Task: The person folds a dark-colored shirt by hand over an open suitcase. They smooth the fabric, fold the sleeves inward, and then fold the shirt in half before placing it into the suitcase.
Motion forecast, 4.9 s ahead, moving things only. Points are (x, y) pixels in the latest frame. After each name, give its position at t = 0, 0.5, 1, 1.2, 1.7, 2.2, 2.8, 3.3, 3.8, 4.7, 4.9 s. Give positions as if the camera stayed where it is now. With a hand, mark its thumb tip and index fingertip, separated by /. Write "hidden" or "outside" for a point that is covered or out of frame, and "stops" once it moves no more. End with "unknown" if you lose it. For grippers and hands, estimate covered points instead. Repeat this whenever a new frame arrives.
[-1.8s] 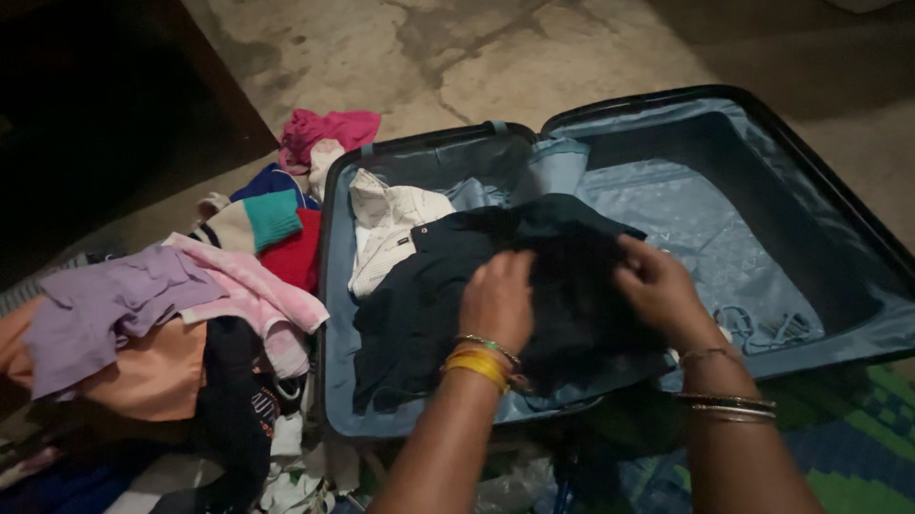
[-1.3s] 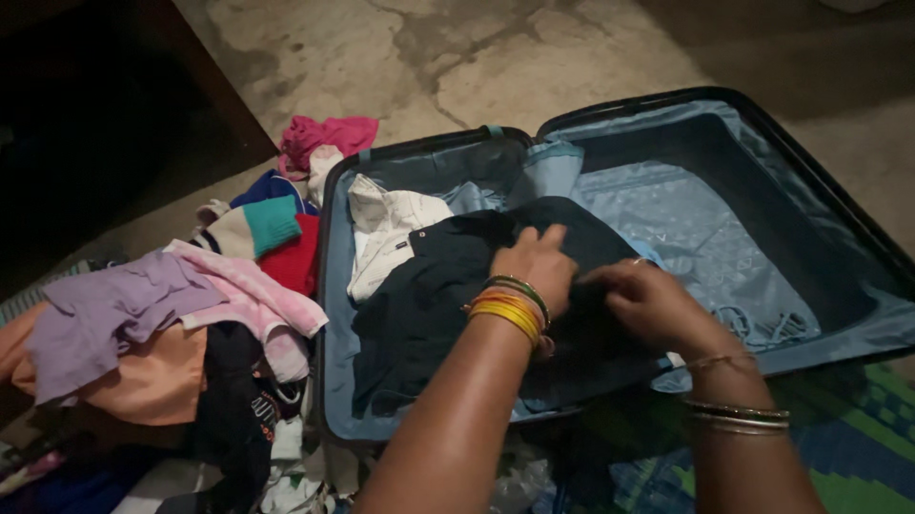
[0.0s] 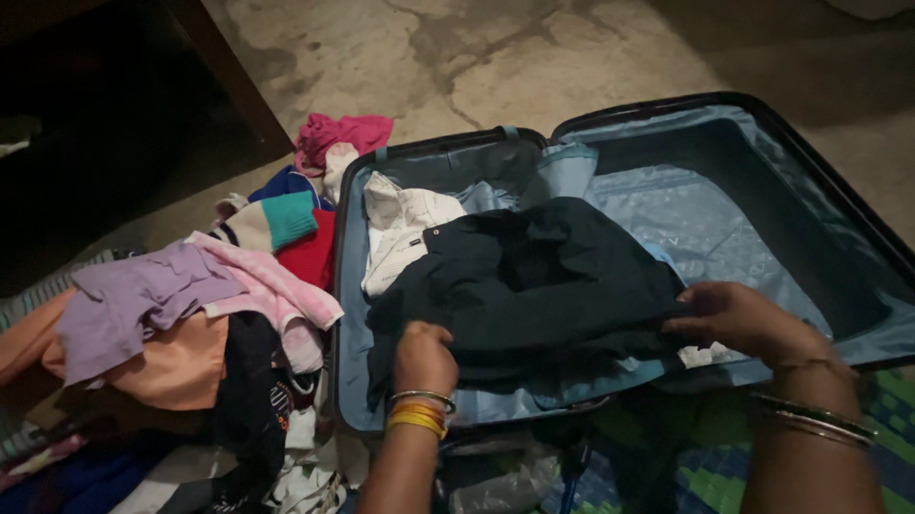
dark button-up shirt: (522, 297) (520, 294) (521, 294) (528, 305) (535, 318) (532, 305) (505, 330) (530, 340) (523, 337) (542, 344) (531, 337)
left hand: (433, 344)/(448, 337) (445, 367)/(452, 366) (484, 367)/(489, 348) (477, 390)/(484, 375) (492, 345)/(481, 344) (458, 257)/(457, 261) (425, 316)/(429, 296) (396, 288)/(405, 275) (391, 311)/(400, 305) (428, 296)/(430, 285) (403, 271)/(403, 262)
right hand: (672, 327)/(677, 309) (685, 315)/(685, 310) (681, 282)/(692, 277) (701, 314)/(710, 304) (588, 305)/(593, 271) (493, 224)/(480, 220) (570, 200)/(554, 181) (665, 304)/(701, 280) (633, 307)/(661, 314) (568, 314)/(550, 286) (576, 315)/(560, 291)

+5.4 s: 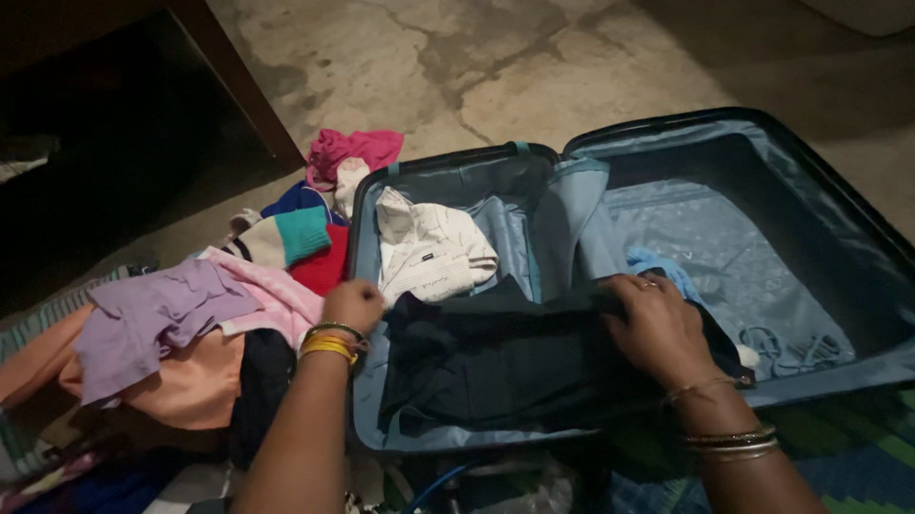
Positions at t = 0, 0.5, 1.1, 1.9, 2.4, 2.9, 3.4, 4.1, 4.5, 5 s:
dark button-up shirt: (543, 361) (550, 360) (547, 357) (539, 346) (543, 353) (552, 358) (554, 356) (560, 356) (563, 348) (566, 356)
left hand: (376, 296)/(377, 298) (450, 330)/(440, 315) (423, 310)/(446, 283) (395, 286)/(391, 280) (402, 351)/(406, 344) (396, 360)/(399, 358) (400, 348)/(399, 347) (639, 398)/(616, 409) (657, 373)/(644, 388) (627, 383)/(609, 364)
right hand: (609, 320)/(604, 289) (611, 293)/(607, 293) (608, 289)/(604, 284) (676, 273)/(670, 249) (684, 360)/(663, 341) (679, 295)/(700, 317) (669, 292)/(688, 297) (676, 294)/(690, 297) (670, 315)/(675, 324) (692, 326)/(708, 314)

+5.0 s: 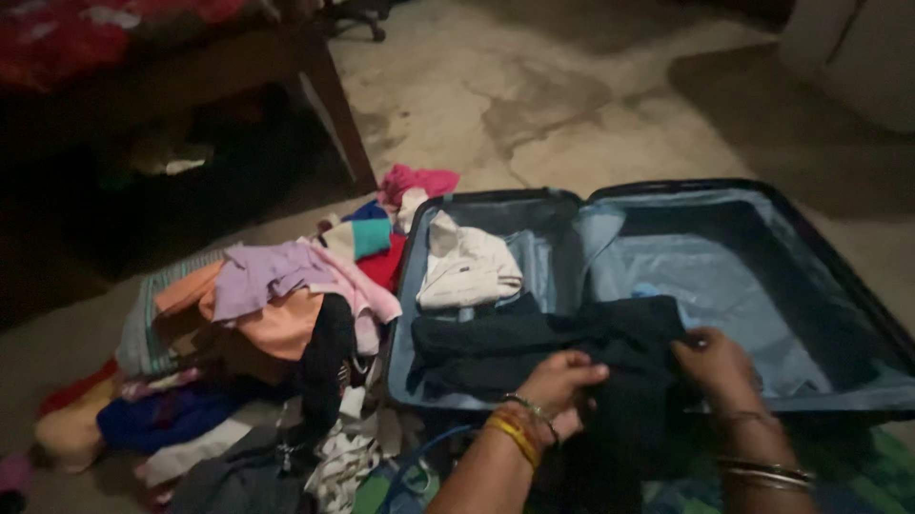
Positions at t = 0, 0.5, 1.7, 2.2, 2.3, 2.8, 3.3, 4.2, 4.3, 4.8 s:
dark button-up shirt: (565, 354) (533, 328) (549, 332) (536, 326) (538, 324) (541, 343) stops
left hand: (606, 371)/(596, 360) (608, 362)/(610, 336) (499, 339)/(498, 332) (581, 380)/(596, 354) (568, 361)/(577, 349) (440, 350)/(419, 340) (413, 355)/(416, 351) (421, 342)/(421, 341) (440, 356)/(427, 357) (441, 349)/(441, 344)
right hand: (675, 345)/(692, 339) (681, 317)/(686, 316) (676, 322)/(667, 310) (640, 314)/(661, 293) (638, 309)/(675, 290) (626, 329)/(689, 316) (571, 359)/(572, 304) (566, 375)/(541, 341) (568, 373)/(541, 340) (574, 371)/(541, 339)

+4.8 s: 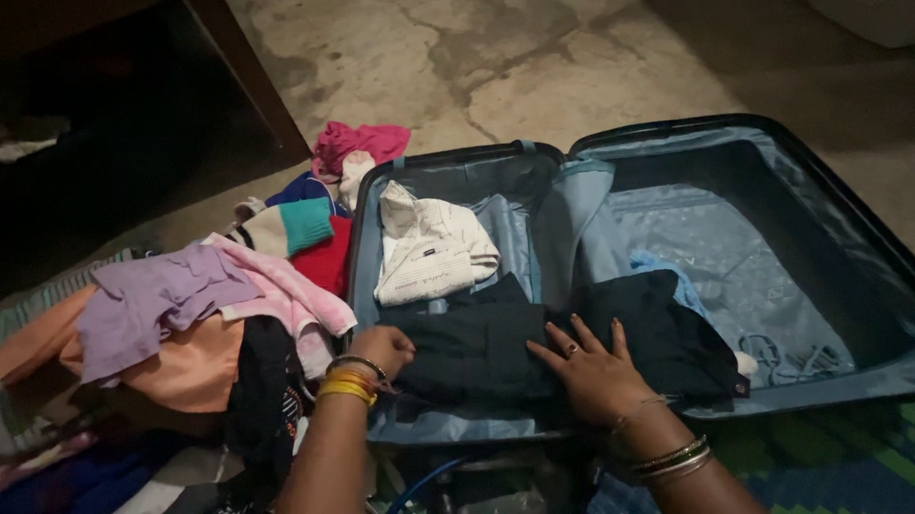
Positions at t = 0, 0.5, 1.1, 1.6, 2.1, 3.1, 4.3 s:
dark button-up shirt: (543, 354) (541, 354) (543, 349) (552, 347) (559, 342) (553, 430) (553, 430)
small dark trousers: (489, 293) (489, 293) (489, 293) (489, 293) (515, 274) (708, 507) (575, 338)
left hand: (410, 358)/(409, 350) (500, 373)/(499, 407) (404, 351)/(404, 368) (483, 283)/(478, 280) (488, 275)/(484, 261) (519, 246)/(506, 216) (448, 326)/(431, 307)
right hand: (579, 384)/(533, 343) (562, 383)/(530, 344) (564, 385)/(531, 352) (563, 408)/(531, 357) (556, 425)/(537, 351) (716, 307)/(654, 301) (679, 321)/(676, 297)

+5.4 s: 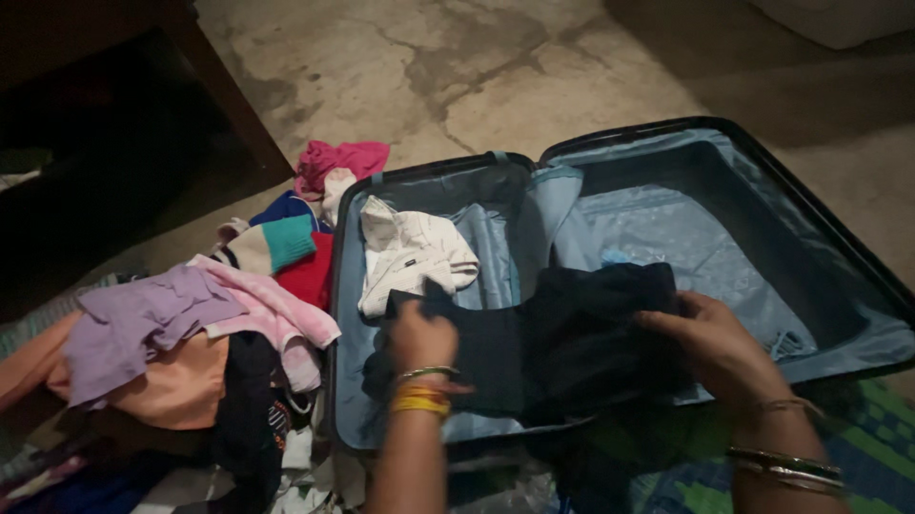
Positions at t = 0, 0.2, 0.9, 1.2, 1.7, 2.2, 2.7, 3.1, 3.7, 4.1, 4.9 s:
dark button-up shirt: (515, 404) (515, 404) (515, 404) (515, 404) (515, 404) (515, 404) (515, 404) (515, 404) (515, 404) (515, 404) (533, 346)
small dark trousers: (550, 336) (502, 328) (491, 346) (461, 347) (433, 354) (469, 350) (482, 353) (492, 354) (507, 331) (629, 335) (636, 329)
left hand: (434, 320)/(417, 303) (356, 302)/(341, 290) (370, 320)/(359, 304) (355, 325)/(342, 312) (365, 333)/(353, 322) (414, 324)/(408, 312) (446, 355)/(429, 354) (478, 359)/(446, 354) (483, 335)/(459, 303) (616, 335)/(557, 320) (453, 319)/(410, 321)
right hand: (644, 315)/(649, 306) (630, 304)/(622, 283) (577, 321)/(616, 274) (547, 337)/(559, 289) (490, 364)/(475, 340) (521, 348)/(531, 329) (513, 346)/(539, 330) (512, 361)/(507, 355) (509, 327)/(502, 321) (675, 325)/(694, 295) (537, 348)/(546, 294)

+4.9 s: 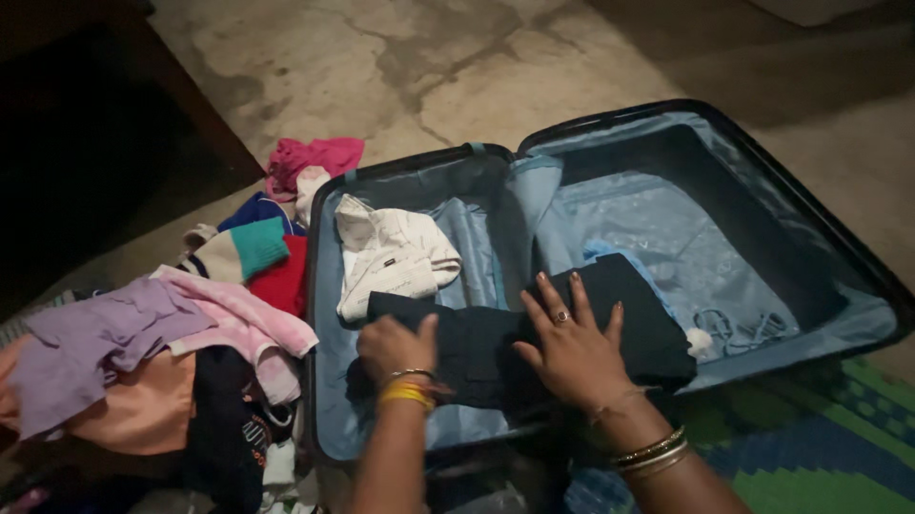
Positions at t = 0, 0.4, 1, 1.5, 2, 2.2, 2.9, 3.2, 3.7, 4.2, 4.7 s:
dark button-up shirt: (508, 354) (464, 337) (476, 338) (505, 344) (520, 349) (525, 344) (473, 364) (480, 353) (516, 294) (419, 280) (423, 346)
small dark trousers: (618, 321) (604, 323) (604, 323) (604, 323) (604, 323) (604, 325) (593, 320) (593, 321) hidden hidden hidden
left hand: (432, 320)/(388, 325) (419, 331)/(359, 333) (420, 323)/(401, 304) (451, 311)/(457, 309) (477, 341)/(470, 345) (470, 335)/(445, 336) (461, 335)/(436, 339) (472, 334)/(459, 332) (608, 302)/(569, 288) (540, 321)/(509, 250) (447, 328)/(418, 311)
right hand: (519, 348)/(525, 291) (485, 354)/(490, 291) (485, 386)/(489, 334) (495, 367)/(517, 318) (667, 251)/(674, 260) (645, 288)/(670, 334) (611, 330)/(656, 344) (619, 328)/(656, 319) (616, 316)/(636, 321) (597, 255)/(568, 275) (515, 336)/(532, 313)

